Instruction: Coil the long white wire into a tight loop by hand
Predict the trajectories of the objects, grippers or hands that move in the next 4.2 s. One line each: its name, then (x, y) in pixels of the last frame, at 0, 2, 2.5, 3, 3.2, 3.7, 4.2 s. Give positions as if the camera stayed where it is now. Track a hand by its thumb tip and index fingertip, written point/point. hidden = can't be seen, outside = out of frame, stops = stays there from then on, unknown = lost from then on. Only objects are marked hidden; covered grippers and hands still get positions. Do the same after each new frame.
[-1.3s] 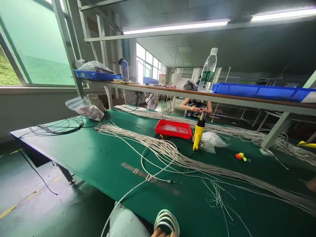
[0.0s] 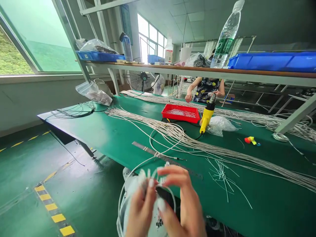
long white wire: (151, 186) (125, 215) (126, 221) (126, 216) (128, 214) (130, 210) (133, 216)
right hand: (158, 211)/(156, 188) outside/(120, 195) outside/(127, 196) outside/(132, 189) outside/(132, 188) (133, 236)/(130, 188) outside/(136, 202)

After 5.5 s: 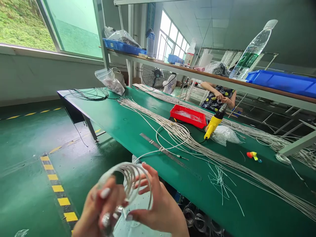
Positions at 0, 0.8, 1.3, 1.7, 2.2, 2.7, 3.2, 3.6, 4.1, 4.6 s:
long white wire: (127, 184) (120, 183) (103, 174) (73, 178) (138, 190) (149, 187) (103, 174) (130, 181) (125, 176) (99, 172)
left hand: (109, 194)/(108, 199) (132, 196)/(136, 195) (88, 187)/(73, 184) (96, 174)/(95, 168) (141, 200)/(145, 210) (136, 180)/(137, 193) (110, 167)/(110, 167) (143, 185)/(140, 195) (114, 168)/(114, 174) (94, 169)/(95, 168)
right hand: (130, 217)/(140, 169) (143, 194)/(145, 196) (153, 172)/(155, 170) (148, 177)/(146, 179) (159, 183)/(156, 183) (162, 173)/(164, 172) (150, 175)/(150, 177) (137, 205)/(142, 191) (145, 188)/(153, 174) (168, 165)/(167, 169)

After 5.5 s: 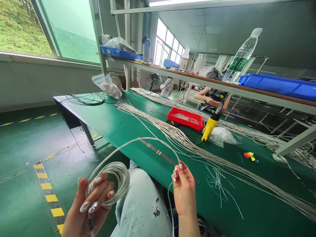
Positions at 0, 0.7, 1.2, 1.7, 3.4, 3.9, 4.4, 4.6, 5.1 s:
long white wire: (112, 184) (130, 188) (113, 181) (118, 185) (142, 199) (77, 182) (121, 184) (128, 194) (132, 188)
left hand: (94, 178)/(98, 183) (127, 186)/(127, 188) (103, 184)/(97, 180) (133, 181)/(130, 194) unknown
right hand: (179, 165)/(178, 163) (159, 178)/(160, 159) (155, 170)/(157, 172) (141, 193)/(141, 195) (142, 224)/(143, 179) (148, 202)/(147, 192) (137, 220)/(134, 228) (165, 181)/(157, 192) (156, 173)/(157, 170)

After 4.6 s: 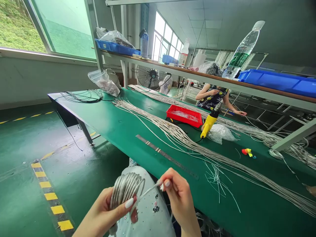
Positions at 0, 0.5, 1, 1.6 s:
long white wire: (127, 192) (131, 187) (94, 176) (140, 190)
left hand: (140, 197)/(136, 210) (122, 188)/(120, 190) (115, 172)/(113, 174) (150, 196)/(149, 191)
right hand: (164, 179)/(156, 189) (155, 170)/(157, 168) (149, 185)/(144, 188) (160, 169)/(154, 174)

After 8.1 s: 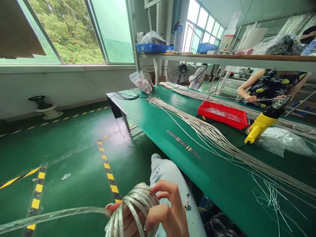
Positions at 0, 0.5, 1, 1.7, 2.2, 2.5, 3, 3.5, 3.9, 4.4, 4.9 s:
long white wire: hidden (140, 197) (152, 185) (169, 174) (179, 182) (174, 173) (194, 172) (198, 164) (201, 167) (203, 182) (192, 192)

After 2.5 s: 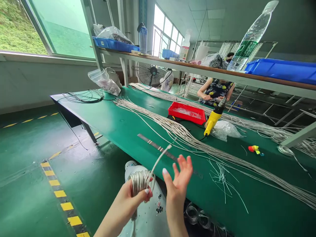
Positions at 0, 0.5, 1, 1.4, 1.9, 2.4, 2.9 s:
long white wire: (141, 184) (162, 176) (169, 165) (170, 168) (171, 184) (162, 197) (162, 199)
left hand: (152, 190)/(151, 190) (160, 190)/(159, 185) (167, 161)/(170, 157) (164, 163)/(173, 153) (173, 174)/(174, 171) (162, 185)/(166, 175) (158, 186)/(161, 175)
right hand: (167, 174)/(182, 156) (167, 179)/(164, 174) (172, 164)/(172, 159) (175, 166)/(173, 165) (176, 176)/(176, 166) (215, 185)/(215, 185) (225, 187)/(222, 188)

